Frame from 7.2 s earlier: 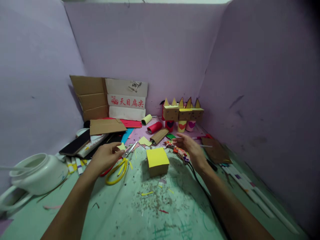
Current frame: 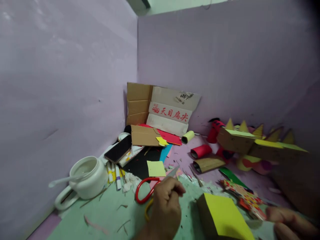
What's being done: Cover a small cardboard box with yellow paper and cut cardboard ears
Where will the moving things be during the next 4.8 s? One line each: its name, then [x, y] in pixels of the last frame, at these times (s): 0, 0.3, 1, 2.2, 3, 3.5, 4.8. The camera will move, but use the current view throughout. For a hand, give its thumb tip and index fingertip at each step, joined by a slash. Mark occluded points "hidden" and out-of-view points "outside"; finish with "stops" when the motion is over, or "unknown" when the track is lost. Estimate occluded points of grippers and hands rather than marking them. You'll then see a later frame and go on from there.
small cardboard box with yellow top: [223, 218] [223, 218] [223, 218] [223, 218] [223, 218] [223, 218] [182, 164]
cardboard strip with one green side: [233, 178] [233, 178] [233, 178] [233, 178] [242, 181] [239, 179] [188, 194]
small white ear-shaped template: hidden [282, 218] [257, 192] outside outside outside [236, 179]
left hand: [178, 194]/[186, 196] [150, 173]/[150, 175] [161, 194]/[162, 180] [162, 165]/[161, 160] [249, 182]/[249, 179] [237, 168]/[251, 174] [190, 189]/[173, 163]

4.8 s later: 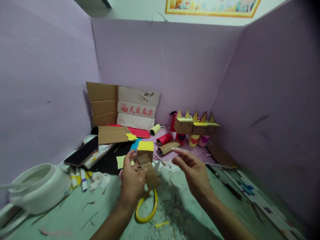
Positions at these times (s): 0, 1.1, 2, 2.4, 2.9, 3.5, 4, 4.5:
cardboard strip with one green side: [150, 173] [155, 183] [165, 198] [170, 175] [172, 176] [179, 175] [167, 173] [172, 173]
small white ear-shaped template: [175, 150] [178, 174] [167, 198] [172, 181] [173, 185] [173, 191] hidden hidden
left hand: [148, 168]/[135, 151] [159, 181]/[151, 162] [168, 184]/[167, 180] [170, 178]/[170, 185] [169, 185]/[171, 199] [173, 198]/[178, 183] [174, 188]/[174, 185] [166, 177]/[165, 180]
right hand: [174, 157]/[173, 152] [178, 180]/[179, 183] [168, 200]/[174, 191] [173, 184]/[176, 174] [176, 186]/[182, 184] [175, 184]/[178, 191] [173, 178]/[172, 180] [174, 182]/[175, 184]

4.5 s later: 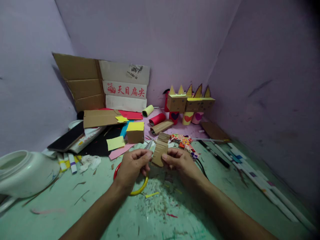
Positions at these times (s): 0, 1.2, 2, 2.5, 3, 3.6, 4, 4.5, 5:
cardboard strip with one green side: [160, 149] [157, 154] [135, 152] [139, 152] [166, 149] [163, 151] [160, 154] [161, 155] [166, 150]
small white ear-shaped template: hidden hidden hidden [133, 159] [142, 159] [141, 155] [147, 158] [146, 160] [134, 149]
left hand: [153, 153]/[153, 156] [160, 162]/[154, 167] [144, 158]/[138, 163] [147, 158]/[142, 163] [145, 154]/[154, 156] [159, 158]/[149, 161] [165, 162]/[156, 171] [163, 170]/[156, 179] [148, 148]/[147, 157]
right hand: [161, 157]/[163, 159] [158, 155]/[160, 160] [160, 153]/[157, 156] [159, 157]/[157, 158] [169, 145]/[173, 151] [166, 148]/[171, 153] [159, 154]/[163, 161] [160, 154]/[165, 162] [165, 149]/[170, 155]

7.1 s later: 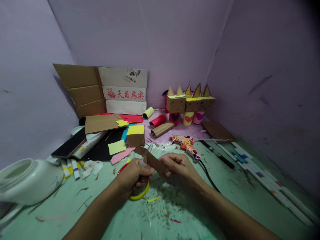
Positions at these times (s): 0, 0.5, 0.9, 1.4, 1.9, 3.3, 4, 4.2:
cardboard strip with one green side: [151, 161] [160, 153] [155, 156] [155, 157] [156, 158] [158, 155] [160, 157] [160, 158]
left hand: [156, 170]/[148, 174] [149, 162]/[152, 162] [153, 161]/[149, 164] [155, 161]/[148, 162] [158, 161]/[149, 158] [161, 165]/[156, 170] stops
right hand: [161, 158]/[158, 164] [163, 163]/[160, 164] [158, 164]/[157, 165] [157, 165]/[157, 162] [158, 166]/[157, 164] [163, 165]/[165, 159] stops

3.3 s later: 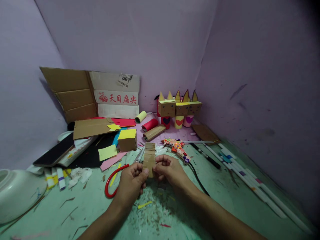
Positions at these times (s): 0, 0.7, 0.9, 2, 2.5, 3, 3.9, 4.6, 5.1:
small cardboard box with yellow top: [127, 140] [127, 140] [127, 140] [127, 140] [127, 140] [132, 136] [136, 141] [139, 146] [136, 144]
cardboard strip with one green side: [149, 159] [151, 161] [151, 162] [152, 160] [152, 161] [154, 156] [156, 155] hidden hidden
left hand: [152, 169]/[147, 175] [152, 171]/[147, 177] [152, 171]/[147, 176] [107, 141]/[102, 140] unknown
right hand: [154, 169]/[156, 163] [155, 169]/[156, 164] [155, 169]/[156, 164] [157, 168]/[157, 164] [157, 168]/[157, 164] [160, 164]/[160, 159] [160, 164]/[160, 159] unknown

